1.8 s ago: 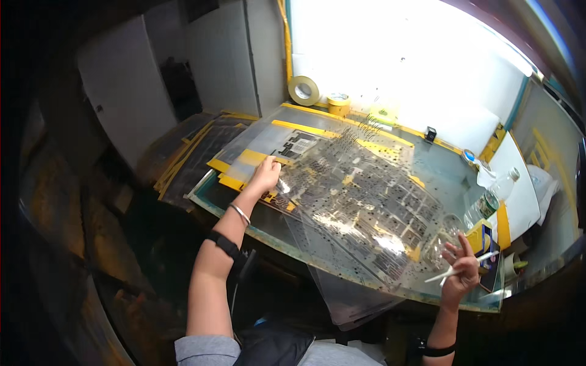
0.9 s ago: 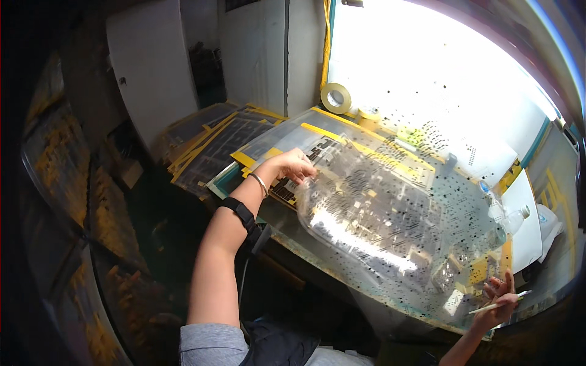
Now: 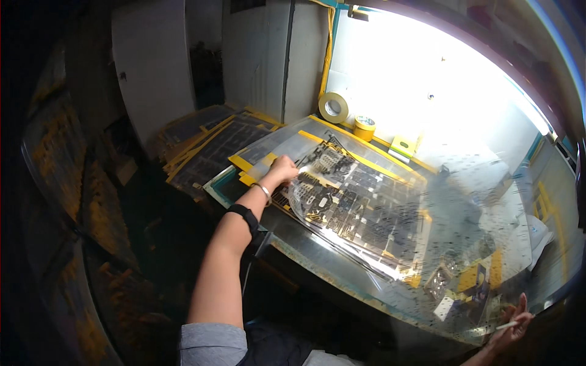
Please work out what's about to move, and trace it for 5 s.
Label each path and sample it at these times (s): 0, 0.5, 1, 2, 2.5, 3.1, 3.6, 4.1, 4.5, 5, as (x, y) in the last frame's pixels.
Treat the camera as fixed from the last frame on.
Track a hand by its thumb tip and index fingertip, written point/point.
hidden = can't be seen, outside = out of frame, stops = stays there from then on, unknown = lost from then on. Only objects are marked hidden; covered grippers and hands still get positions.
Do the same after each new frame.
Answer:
clear film sheet with black dots: (417, 238) (443, 267) (443, 265) (364, 231) (354, 238) stops
white craft knife: (513, 323) (497, 329) (511, 344) (403, 304) (405, 336) (395, 334) (386, 337) (400, 319) (395, 320) (401, 320)
left hand: (298, 174)/(295, 177) (330, 188)/(329, 192) (372, 309)/(375, 313) (369, 321)/(387, 300) (368, 317)/(380, 304) (367, 312)/(380, 303) (368, 313)/(380, 305) (379, 302)/(383, 299) (382, 301)/(388, 295) (369, 316)/(382, 304)
right hand: (526, 315)/(517, 318) (508, 309)/(504, 320) (517, 324)/(512, 333) (401, 290)/(407, 288) (396, 325)/(398, 317) (388, 320)/(391, 317) (383, 319)/(387, 316) (390, 304)/(398, 297) (383, 306)/(396, 301) (387, 305)/(395, 301)

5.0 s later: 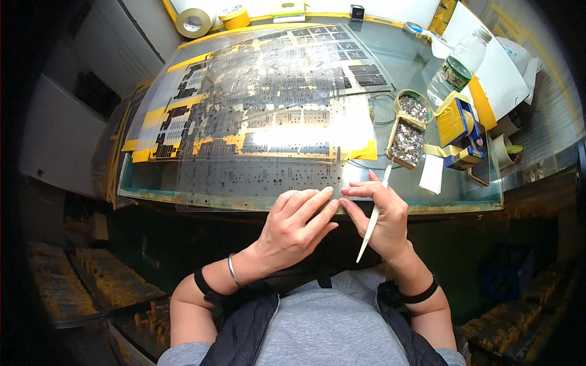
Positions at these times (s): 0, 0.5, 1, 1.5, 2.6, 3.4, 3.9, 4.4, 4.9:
clear film sheet with black dots: (267, 130) (265, 136) (266, 133) (267, 113) stops
white craft knife: (375, 214) (369, 214) (386, 205) (388, 209) (491, 245) (471, 237) (383, 147) stops
folded white cloth: (432, 174) (432, 174) (432, 174) (432, 174) (432, 174) (432, 174) (443, 188) (451, 200) (480, 44)
left hand: (329, 224)/(335, 205) (337, 218)/(337, 206) (338, 216)/(336, 207) (347, 201)/(340, 197) (337, 196)/(328, 193) stops
right hand: (346, 200)/(352, 193) (349, 197)/(359, 203) (364, 187)/(376, 191) (371, 185)/(377, 184) (494, 222)/(496, 229) (460, 219)/(473, 209) (394, 175)/(415, 150) (454, 204)/(459, 195) (484, 50)/(481, 34)

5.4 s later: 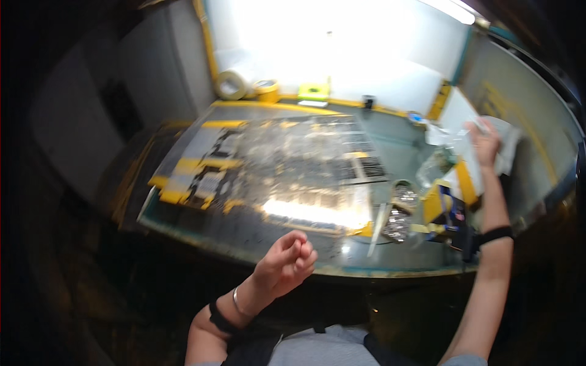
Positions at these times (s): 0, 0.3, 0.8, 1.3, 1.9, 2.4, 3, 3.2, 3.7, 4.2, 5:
white craft knife: (377, 230) (377, 230) (377, 230) (377, 230) (377, 230) (377, 230) (377, 230) (377, 230) (371, 239) (383, 275) (375, 294)
folded white cloth: (481, 126) (479, 122) (475, 114) (461, 144) (364, 284) (379, 286) (410, 248) stops
clear plastic bottle with green label: (444, 160) (513, 103) (443, 145) (444, 158) stops
left hand: (291, 244)/(303, 238) (259, 241)/(265, 242) (291, 270)/(298, 264) (319, 280)/(325, 274) (350, 278)/(348, 263) (348, 279)/(351, 267) (351, 270)/(350, 256) (389, 234)/(382, 229) (385, 230)/(387, 226) (364, 317)/(375, 309) (338, 287)/(343, 265)
right hand: (468, 125)/(476, 120) (505, 127)/(504, 132) (464, 112)/(472, 107) (454, 144)/(454, 131) (363, 289)/(357, 271) (365, 282)/(368, 275) (400, 261)/(417, 240) (411, 251)/(428, 239) (415, 246)/(425, 235) (369, 269)/(378, 251) (359, 282)/(360, 274)

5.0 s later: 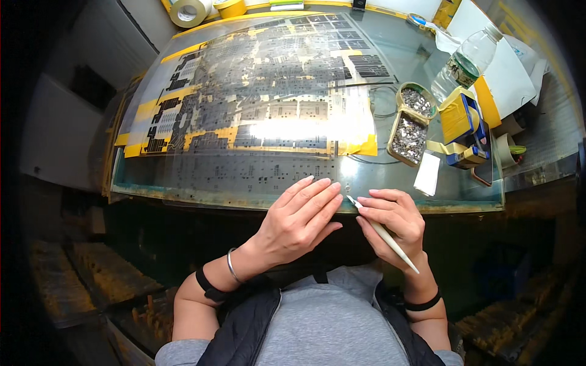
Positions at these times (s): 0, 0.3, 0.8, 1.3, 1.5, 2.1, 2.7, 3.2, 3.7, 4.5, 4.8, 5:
clear film sheet with black dots: (261, 124) (261, 124) (262, 121) (263, 116) (264, 115) (266, 116) (261, 117) (265, 108) stops
white craft knife: (384, 234) (381, 230) (374, 233) (382, 205) (381, 206) (385, 209) (394, 202) (484, 247) (472, 246) (428, 242) (376, 206) (362, 200)
left hand: (336, 225)/(340, 197) (335, 219)/(340, 198) (338, 217)/(339, 203) (340, 191)/(340, 184) (343, 189)/(341, 183) (337, 215)/(340, 196) (341, 208)/(340, 196) (343, 187)/(336, 184) (381, 164)/(379, 157) (378, 158)/(380, 144) (170, 162)/(160, 149) (166, 163)/(166, 158)
right hand: (362, 218)/(364, 209) (362, 214)/(363, 208) (358, 213)/(359, 208) (354, 189)/(358, 176) (348, 197)/(358, 181) (349, 192)/(357, 184) (372, 177)/(382, 176) (483, 222)/(485, 224) (476, 225)/(481, 222) (394, 207)/(405, 202) (342, 193)/(355, 170) (335, 185)/(349, 166)

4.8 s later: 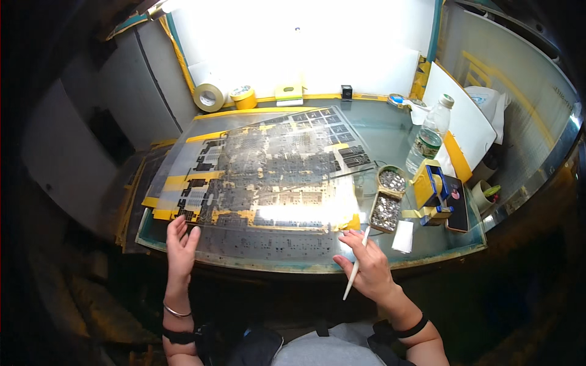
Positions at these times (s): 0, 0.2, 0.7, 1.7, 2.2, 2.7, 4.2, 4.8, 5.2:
clear film sheet with black dots: (275, 194) (273, 196) (274, 192) (252, 152) (264, 152) (267, 171) (263, 164) hidden hidden
black patterned film sheet: (266, 176) (266, 176) (266, 176) (266, 176) (266, 176) (266, 194) (258, 182) (167, 166) (82, 177)
white craft knife: (357, 262) (349, 259) (353, 263) (364, 261) (361, 264) (366, 263) (364, 180) (362, 173) (373, 189)
joined tins of metal pins: (387, 199) (387, 199) (387, 199) (387, 199) (387, 199) (387, 199) (363, 176) (357, 168) (371, 183)
left hand: (199, 230)/(190, 218) (195, 231)/(193, 227) (209, 219)/(215, 208) (297, 186)/(291, 161) (259, 188)/(264, 185) (265, 245)/(263, 222) (308, 218)/(308, 214) (74, 182)/(67, 173) unknown
right hand: (335, 258)/(344, 241) (330, 253)/(340, 238) (333, 255)/(342, 243) (348, 248)/(352, 240) (345, 249)/(351, 242) (349, 248)/(354, 241) (361, 189)/(361, 187) (362, 174)/(361, 174) (373, 187)/(370, 186)

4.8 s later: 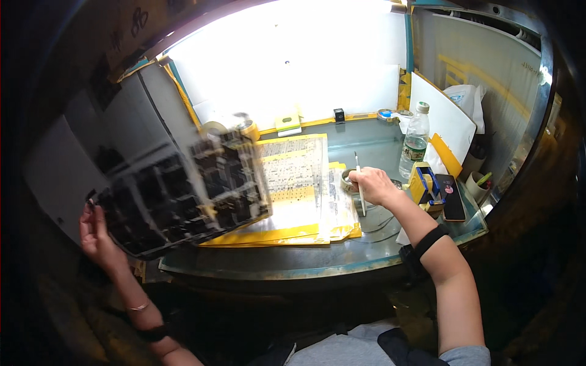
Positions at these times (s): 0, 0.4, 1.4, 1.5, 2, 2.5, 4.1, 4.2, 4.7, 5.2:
black patterned film sheet: (183, 197) (101, 206) (272, 223) stops
white craft knife: (361, 185) (372, 198) (379, 273) (374, 278) (369, 282) (364, 285) (361, 271) (361, 271) (361, 270) (356, 271)
joined tins of metal pins: (355, 181) (370, 193) stops
left hand: (98, 208)/(90, 200) (37, 210)/(33, 212) (327, 283)/(325, 266) (330, 286)/(328, 266) (333, 284)/(331, 262) (332, 284)/(332, 262) (333, 261)/(333, 257) (333, 261)/(333, 257) (331, 276)/(332, 263) (332, 274)/(333, 265)
right hand: (361, 186)/(359, 186) (372, 196)/(369, 195) (359, 268)/(356, 261) (355, 273)/(352, 266) (352, 276)/(351, 270) (350, 277)/(348, 271) (346, 256)/(346, 251) (346, 257)/(346, 251) (342, 263)/(342, 255) (342, 260)/(349, 261)

